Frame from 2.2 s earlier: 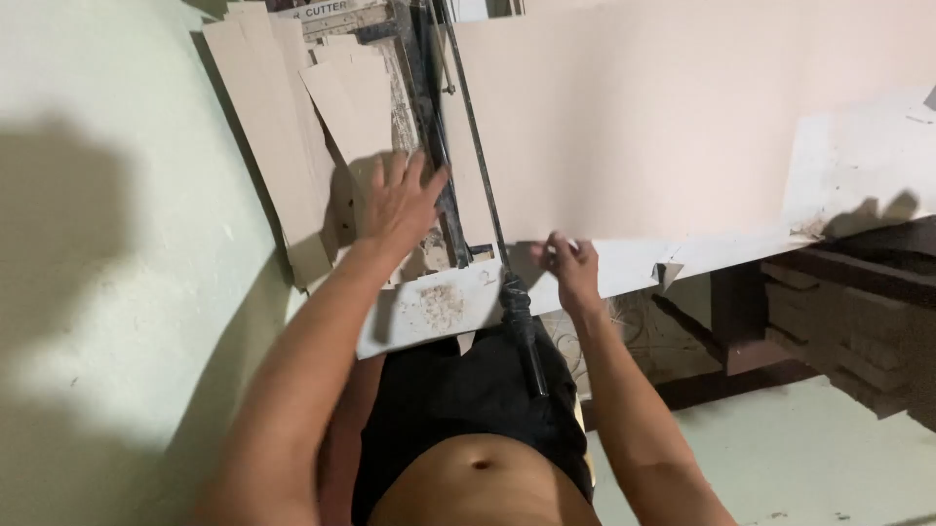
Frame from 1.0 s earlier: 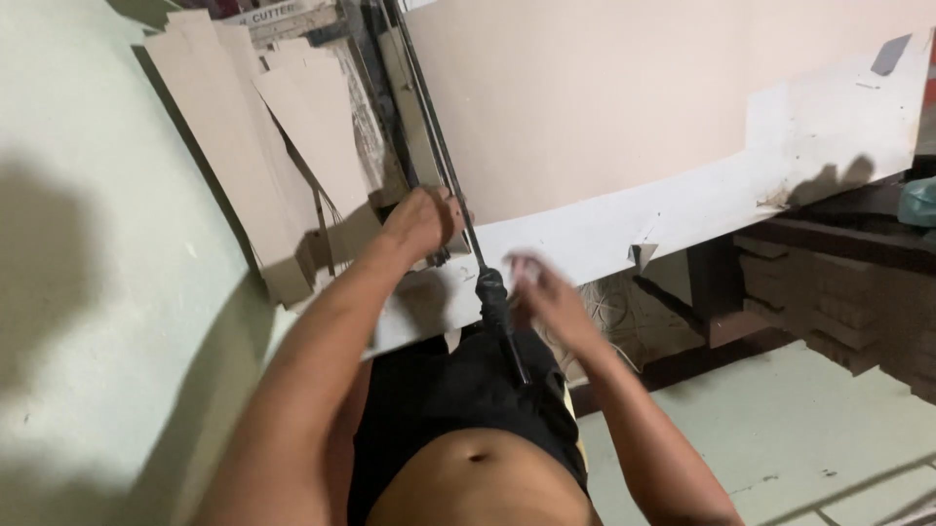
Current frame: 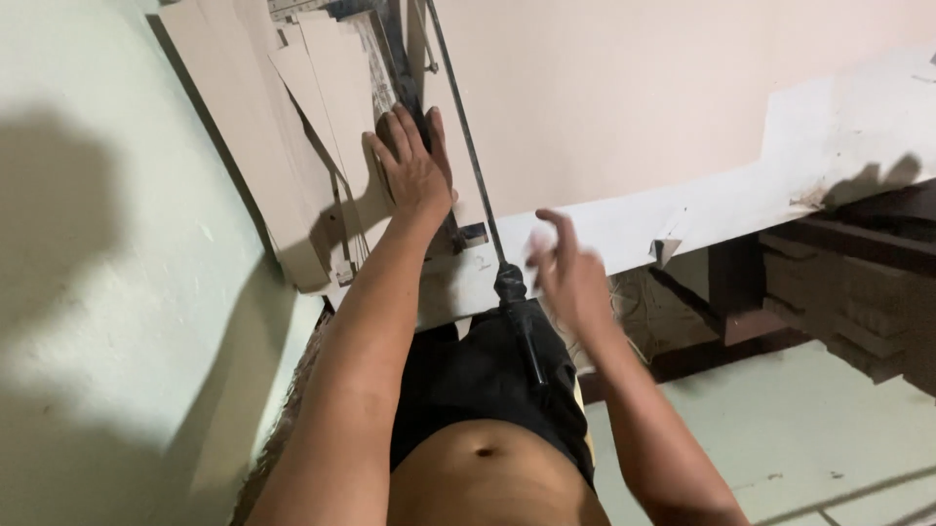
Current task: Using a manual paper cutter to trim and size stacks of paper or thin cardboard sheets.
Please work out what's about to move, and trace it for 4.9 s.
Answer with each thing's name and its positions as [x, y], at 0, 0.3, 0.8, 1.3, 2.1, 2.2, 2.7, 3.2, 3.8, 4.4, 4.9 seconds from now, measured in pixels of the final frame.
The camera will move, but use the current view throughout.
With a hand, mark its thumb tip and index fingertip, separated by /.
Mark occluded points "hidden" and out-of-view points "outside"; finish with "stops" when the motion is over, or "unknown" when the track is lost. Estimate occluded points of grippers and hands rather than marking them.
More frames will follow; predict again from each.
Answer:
paper cutter blade arm with black handle: [510, 288] [495, 265] [500, 283] [510, 293] stops
beige cardboard sheet: [600, 95] [602, 89] [610, 84] [610, 84] [770, 112] [759, 107] [699, 85] [699, 85] [670, 99] [621, 121] [613, 81]
narrow cardboard strip: hidden [438, 104] [438, 105] [377, 126] [343, 116] stops
left hand: [453, 196]/[432, 114] [453, 195]/[431, 115] [442, 185]/[435, 119] [436, 255]/[443, 252] [382, 185]/[321, 137] [374, 185]/[317, 137] [425, 212]/[379, 166] [420, 245]/[400, 190] [414, 248]/[385, 198] [431, 225]/[420, 184] [438, 204]/[430, 159]
right hand: [531, 240]/[535, 214] [487, 278]/[503, 247] [482, 305]/[508, 258] [598, 222]/[606, 220] outside [885, 15]/outside [648, 282]/[648, 270] [626, 339]/[630, 343] [635, 205]/[637, 215] [608, 218]/[614, 232] [564, 193]/[564, 198]

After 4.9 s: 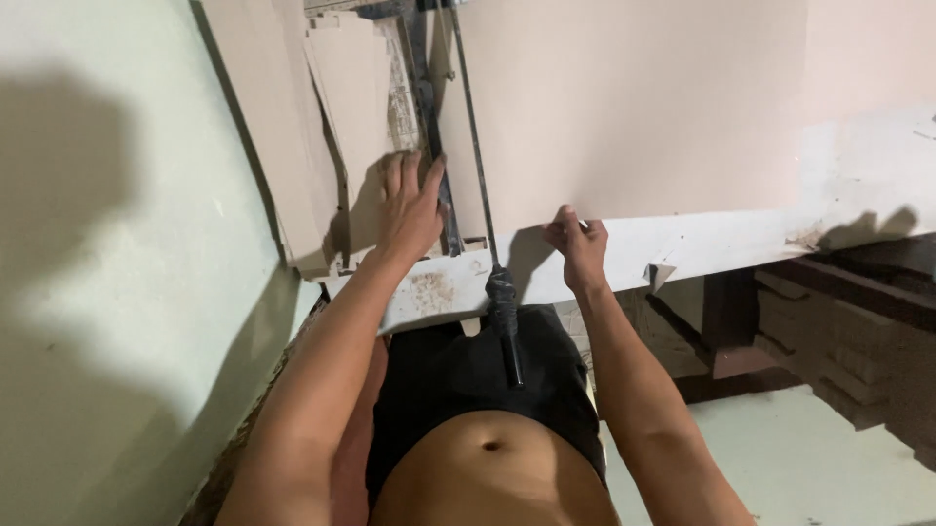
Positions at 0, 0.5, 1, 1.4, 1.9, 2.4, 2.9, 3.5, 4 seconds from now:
paper cutter blade arm with black handle: [502, 295] [502, 295] [491, 287] [495, 300] [495, 300] [495, 300] [495, 300] [485, 266] [499, 300]
beige cardboard sheet: [622, 105] [635, 113] [601, 111] [593, 96] [593, 96] [607, 104] [584, 116] [583, 103] [574, 114]
narrow cardboard strip: hidden hidden hidden [451, 111] [380, 128] [355, 120] [349, 114] stops
narrow cardboard strip: hidden hidden hidden hidden hidden hidden hidden [450, 103] [434, 123]
left hand: [443, 203]/[440, 159] [461, 190]/[443, 98] [443, 185]/[439, 106] [416, 158]/[463, 115] [425, 233]/[426, 235] [382, 215]/[392, 198] [460, 209]/[444, 140] [452, 210]/[441, 129] [451, 227]/[445, 241]
right hand: [566, 207]/[565, 212] [561, 197]/[546, 216] [473, 310]/[507, 256] [482, 320]/[517, 261] [474, 228]/[474, 200] [586, 196]/[587, 208] [537, 210]/[529, 225] [481, 296]/[497, 252] [566, 221]/[582, 222]

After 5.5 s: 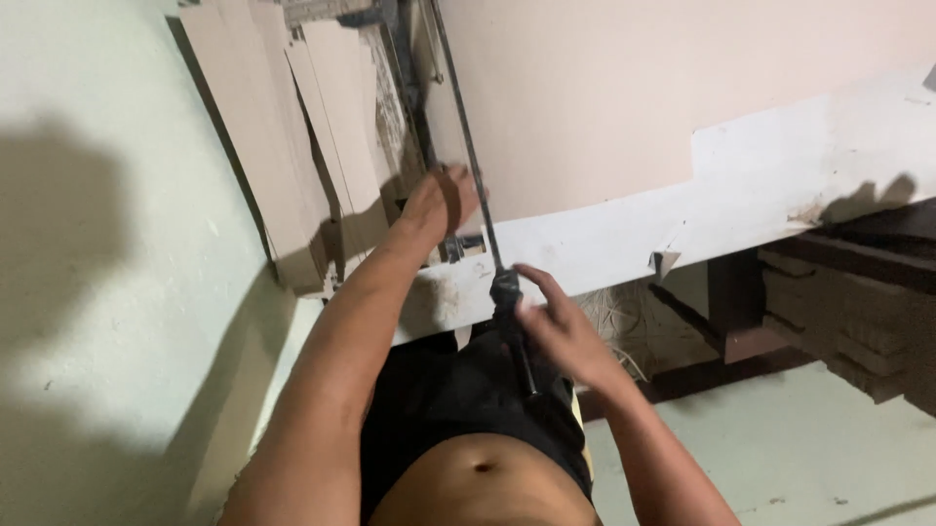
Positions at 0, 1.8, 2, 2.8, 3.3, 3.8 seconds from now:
paper cutter blade arm with black handle: [506, 297] [506, 297] [506, 297] [506, 297] [494, 281] [511, 296]
beige cardboard sheet: [578, 99] [578, 99] [578, 99] [527, 98] [543, 97] [539, 92]
narrow cardboard strip: hidden [442, 111] [408, 124] [347, 121] stops
narrow cardboard strip: hidden hidden hidden hidden [440, 110] [408, 119]
left hand: [456, 201]/[451, 176] [479, 191]/[466, 192] [443, 238]/[437, 246] [443, 195]/[434, 126] [451, 204]/[436, 125] [438, 238]/[437, 248]
right hand: [515, 297]/[520, 257] [538, 274]/[521, 264] [570, 211]/[564, 216] [528, 217]/[525, 235] [487, 301]/[503, 255] [570, 204]/[576, 209]

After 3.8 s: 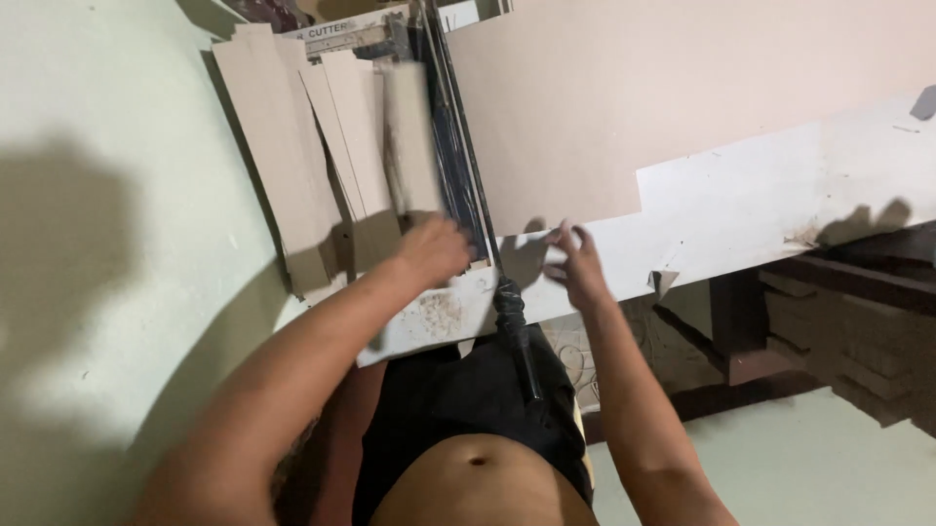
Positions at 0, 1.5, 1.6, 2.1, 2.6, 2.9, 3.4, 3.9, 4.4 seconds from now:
paper cutter blade arm with black handle: [509, 307] [509, 307] [509, 307] [509, 307] [509, 307] [509, 307] [492, 289] [503, 310] [503, 310]
beige cardboard sheet: [544, 120] [544, 120] [544, 120] [544, 120] [503, 143] [507, 131] [515, 129] [515, 129] [498, 138]
narrow cardboard strip: [415, 143] [359, 140] [359, 140] hidden hidden hidden hidden hidden hidden
narrow cardboard strip: hidden [448, 131] [445, 136] [352, 153] [349, 147] [349, 147] [349, 147] [349, 147] hidden
narrow cardboard strip: hidden hidden hidden hidden hidden hidden [449, 138] [416, 151] [341, 143]
left hand: [441, 253]/[440, 263] [485, 210]/[479, 195] [472, 221]/[469, 210] [373, 242]/[382, 239] [449, 212]/[436, 164] [453, 219]/[437, 147] [454, 221]/[440, 145] [435, 256]/[440, 263] [460, 219]/[443, 154]
right hand: [566, 223]/[573, 228] [526, 306]/[522, 281] [527, 278]/[514, 274] [515, 250]/[517, 238] [525, 240]/[521, 249] [520, 228]/[513, 252] [490, 314]/[505, 267] [566, 218]/[591, 180] [549, 221]/[557, 192]

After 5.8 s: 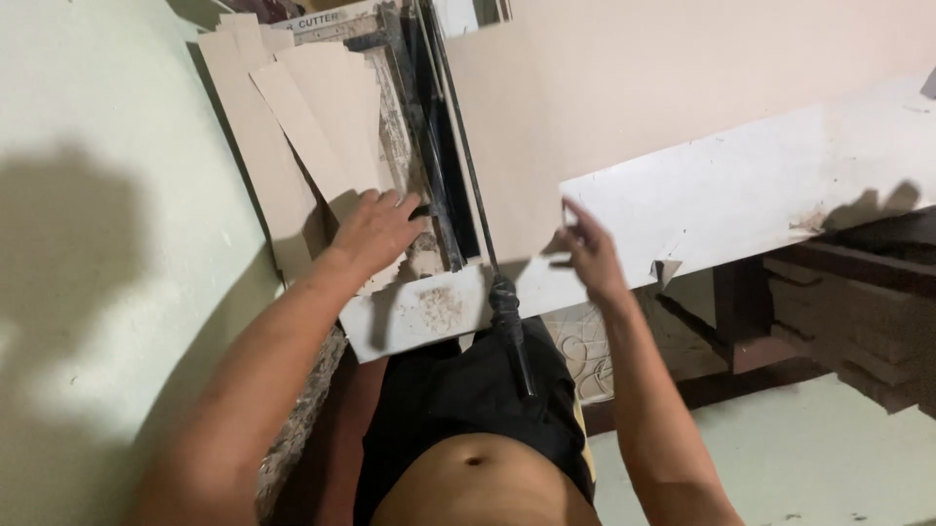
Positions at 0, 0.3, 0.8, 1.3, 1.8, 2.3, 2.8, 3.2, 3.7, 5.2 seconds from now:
paper cutter blade arm with black handle: [505, 301] [505, 301] [500, 301] [502, 294] [503, 302] [503, 302] [494, 296] [491, 282] [499, 295] [504, 300]
beige cardboard sheet: [505, 143] [479, 137] [478, 129] [485, 122] [486, 136] [456, 124] [461, 124] [480, 126] [480, 126] [445, 126]
narrow cardboard strip: [319, 153] [304, 142] stops
narrow cardboard strip: hidden hidden hidden [443, 121] [350, 151] [340, 133] stops
narrow cardboard strip: hidden hidden hidden hidden hidden hidden hidden [441, 118] [452, 125] [351, 154]
left hand: [400, 234]/[411, 230] [462, 214]/[438, 149] [456, 218]/[438, 144] [411, 147]/[431, 151] [392, 255]/[412, 244] [458, 209]/[435, 142] [448, 206]/[431, 138] [449, 209]/[433, 136] [454, 205]/[445, 138] [451, 195]/[440, 140]
right hand: [555, 227]/[562, 192] [530, 220]/[531, 186] [474, 312]/[511, 263] [500, 299]/[512, 274] [515, 214]/[528, 200] [498, 209]/[499, 181] [474, 312]/[505, 262] [482, 292]/[499, 263] [487, 307]/[507, 275] [479, 204]/[475, 192]

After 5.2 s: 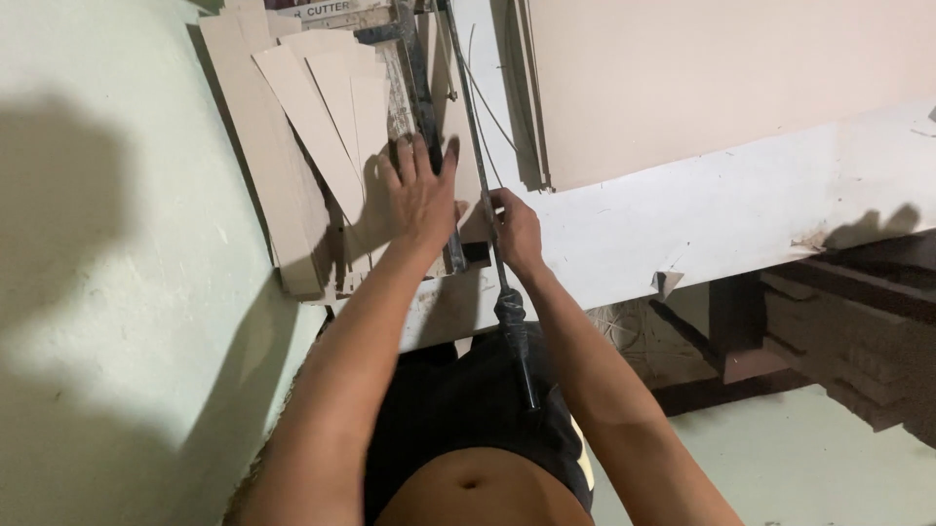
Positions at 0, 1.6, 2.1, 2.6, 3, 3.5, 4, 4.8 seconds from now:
beige cardboard sheet: [456, 129] [459, 134] [428, 206] [399, 107] [381, 103] [379, 150] stops
thin cardboard slivers: [490, 110] [490, 110] [490, 110] [490, 110] [490, 110] [486, 102] [517, 207] hidden
left hand: [461, 203]/[454, 145] [457, 168]/[465, 168] [450, 305]/[459, 307] [344, 158]/[328, 142] [388, 213]/[326, 173] [423, 332]/[381, 290] [420, 398]/[382, 363] [400, 312]/[351, 279]
right hand: [488, 212]/[484, 199] [500, 356]/[535, 291] [509, 354]/[519, 295] [427, 258]/[427, 207] [447, 195]/[430, 165] [493, 167]/[501, 122] [553, 261]/[552, 241] [652, 348]/[676, 329]

